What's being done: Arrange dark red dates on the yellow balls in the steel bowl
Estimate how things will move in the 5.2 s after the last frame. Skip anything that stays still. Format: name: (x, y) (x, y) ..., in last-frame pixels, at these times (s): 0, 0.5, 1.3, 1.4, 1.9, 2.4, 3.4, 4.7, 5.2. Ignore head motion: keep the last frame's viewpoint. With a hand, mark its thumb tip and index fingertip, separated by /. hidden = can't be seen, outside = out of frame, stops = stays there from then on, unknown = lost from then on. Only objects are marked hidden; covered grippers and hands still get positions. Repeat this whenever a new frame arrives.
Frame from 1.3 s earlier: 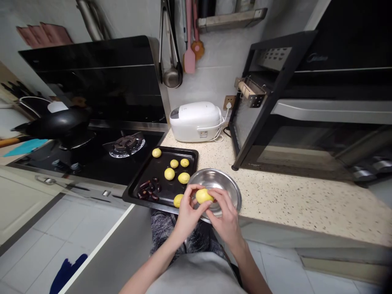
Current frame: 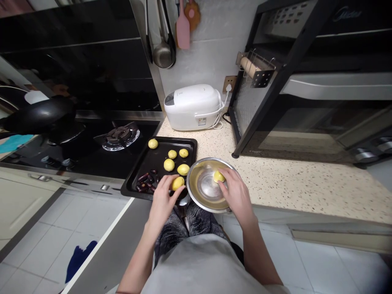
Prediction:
yellow ball: (219, 176) (223, 183) (209, 175) stops
yellow ball: (178, 183) (194, 192) (210, 195) (210, 195) (212, 196) (211, 195) (215, 195) stops
yellow ball: (183, 169) (183, 169) (183, 169) (183, 169) (183, 169) (185, 172) (210, 188) (221, 179) (222, 183)
left hand: (183, 185)/(181, 178) (198, 196)/(194, 181) (209, 179)/(213, 174) (209, 179)/(211, 176) (197, 172)/(203, 167) (186, 177)/(191, 165) (206, 198)/(207, 180) (180, 174)/(177, 160) (171, 171)/(172, 162)
right hand: (221, 179)/(215, 171) (198, 198)/(190, 182) (215, 197)/(210, 198) (217, 196)/(211, 196) (216, 196)/(212, 195) (214, 195)/(211, 194) (211, 190)/(213, 179) (219, 178)/(217, 171) (220, 180)/(217, 175)

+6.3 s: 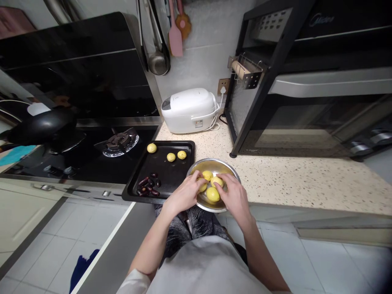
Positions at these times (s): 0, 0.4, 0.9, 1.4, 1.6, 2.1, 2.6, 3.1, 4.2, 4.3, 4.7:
yellow ball: (217, 182) (217, 182) (216, 183) (217, 182) (216, 182) (221, 186) (224, 189) stops
yellow ball: (171, 157) (171, 157) (171, 155) (170, 161) (170, 159) (212, 172) (219, 176) stops
yellow ball: (181, 154) (181, 154) (181, 154) (181, 154) (181, 154) (181, 154) (181, 154) (181, 154) (193, 159) (201, 167) (213, 181)
left hand: (198, 189)/(209, 185) (198, 190)/(209, 188) (174, 166)/(178, 155) (170, 165)/(173, 159) (170, 162)/(172, 155) (216, 176)/(219, 169) (217, 179)/(223, 173) (213, 180)/(216, 172) (195, 163)/(199, 156) (204, 171)/(208, 162) (216, 186)/(218, 178)
right hand: (217, 181)/(215, 178) (217, 181)/(215, 178) (218, 182)/(215, 180) (218, 186)/(214, 182) (217, 187)/(210, 180) (221, 187)/(216, 184) (223, 185)/(219, 186) (222, 186)/(219, 186) (221, 187)/(217, 187) (221, 187)/(217, 186) (221, 186)/(217, 183)

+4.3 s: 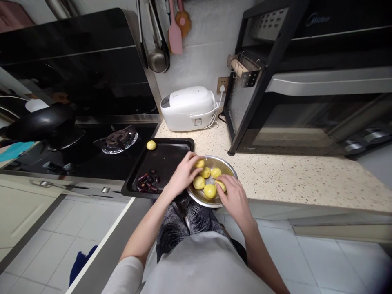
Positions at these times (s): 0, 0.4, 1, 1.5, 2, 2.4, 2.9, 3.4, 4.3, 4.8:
yellow ball: (200, 164) (211, 178) stops
yellow ball: (151, 145) (151, 145) (151, 145) (151, 145) (152, 148) (154, 148) (196, 172) (197, 170) stops
left hand: (202, 168)/(206, 159) (214, 183)/(216, 175) (213, 182)/(215, 177) (167, 153)/(168, 142) (154, 152)/(153, 144) (156, 152)/(155, 142) (200, 177)/(200, 167) (199, 174)/(200, 167) (200, 176)/(202, 164) (197, 174)/(202, 164)
right hand: (218, 183)/(215, 182) (219, 182)/(215, 179) (220, 183)/(215, 173) (219, 184)/(214, 175) (220, 183)/(215, 175) (221, 184)/(215, 177) (220, 184)/(214, 178) (211, 181)/(206, 171) (210, 176)/(206, 165) (208, 177)/(204, 173)

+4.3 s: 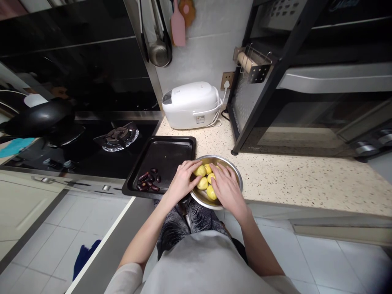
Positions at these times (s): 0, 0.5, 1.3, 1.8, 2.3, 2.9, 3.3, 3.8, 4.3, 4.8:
handful of dark red dates: (149, 178) (149, 178) (149, 178) (149, 178) (151, 177) (152, 176) (155, 179) (157, 179) (156, 170) (190, 185)
left hand: (202, 176)/(205, 164) (200, 174)/(205, 164) (204, 177)/(208, 163) (203, 177)/(206, 163) (168, 178)/(160, 162) (161, 178)/(158, 169) (161, 178)/(163, 171) (162, 179)/(164, 172) (168, 165)/(164, 162) (196, 178)/(190, 176)
right hand: (213, 177)/(208, 165) (211, 178)/(206, 173) (216, 175)/(215, 164) (222, 181)/(216, 179) (222, 181)/(217, 179) (220, 181)/(216, 178) (220, 180)/(217, 178) (220, 181)/(216, 179) (220, 182)/(216, 179) (194, 193)/(194, 185)

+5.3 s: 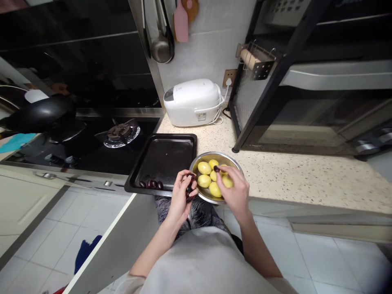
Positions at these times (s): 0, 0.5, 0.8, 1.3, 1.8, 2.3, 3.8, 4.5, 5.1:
handful of dark red dates: (190, 187) (192, 187) (192, 187) (192, 189) (192, 192) (193, 196) (193, 195) (188, 191) (185, 192)
dark red date: hidden hidden hidden (211, 176) (227, 172) (223, 172) stops
dark red date: hidden hidden hidden hidden hidden hidden (204, 190) (206, 189) (217, 179)
left hand: (194, 176)/(190, 174) (198, 181)/(194, 178) (200, 182)/(195, 178) (202, 184)/(197, 178) (201, 184)/(196, 183) (198, 181)/(198, 185) (198, 184)/(197, 181) (192, 189)/(190, 177) (190, 189)/(188, 178)
right hand: (219, 174)/(216, 170) (222, 170)/(217, 168) (214, 179)/(210, 177) (214, 181)/(212, 176) (229, 176)/(223, 170) (224, 176)/(219, 172) (211, 189)/(208, 188) (206, 189)/(208, 191) (218, 178)/(220, 180)

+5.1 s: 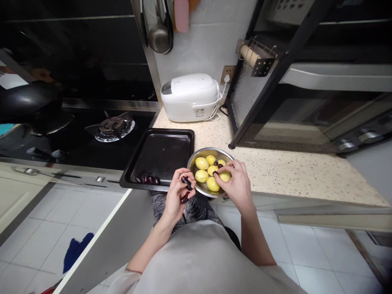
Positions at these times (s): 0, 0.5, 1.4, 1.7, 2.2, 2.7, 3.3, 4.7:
handful of dark red dates: (186, 186) (187, 187) (186, 179) (186, 178) hidden hidden hidden hidden
dark red date: hidden hidden hidden hidden (191, 179) (199, 168) (200, 167) (206, 168)
left hand: (189, 184)/(187, 173) (193, 181)/(188, 172) (191, 177)/(185, 171) (194, 177)/(185, 170) (201, 180)/(189, 170) (203, 169)/(208, 164) (203, 168)/(206, 159) (160, 178)/(152, 176)
right hand: (215, 173)/(217, 176) (219, 172)/(221, 174) (197, 190)/(194, 187) (215, 175)/(212, 171) (214, 172)/(213, 169) (217, 173)/(213, 170) (213, 176)/(206, 168) (212, 173)/(212, 169)

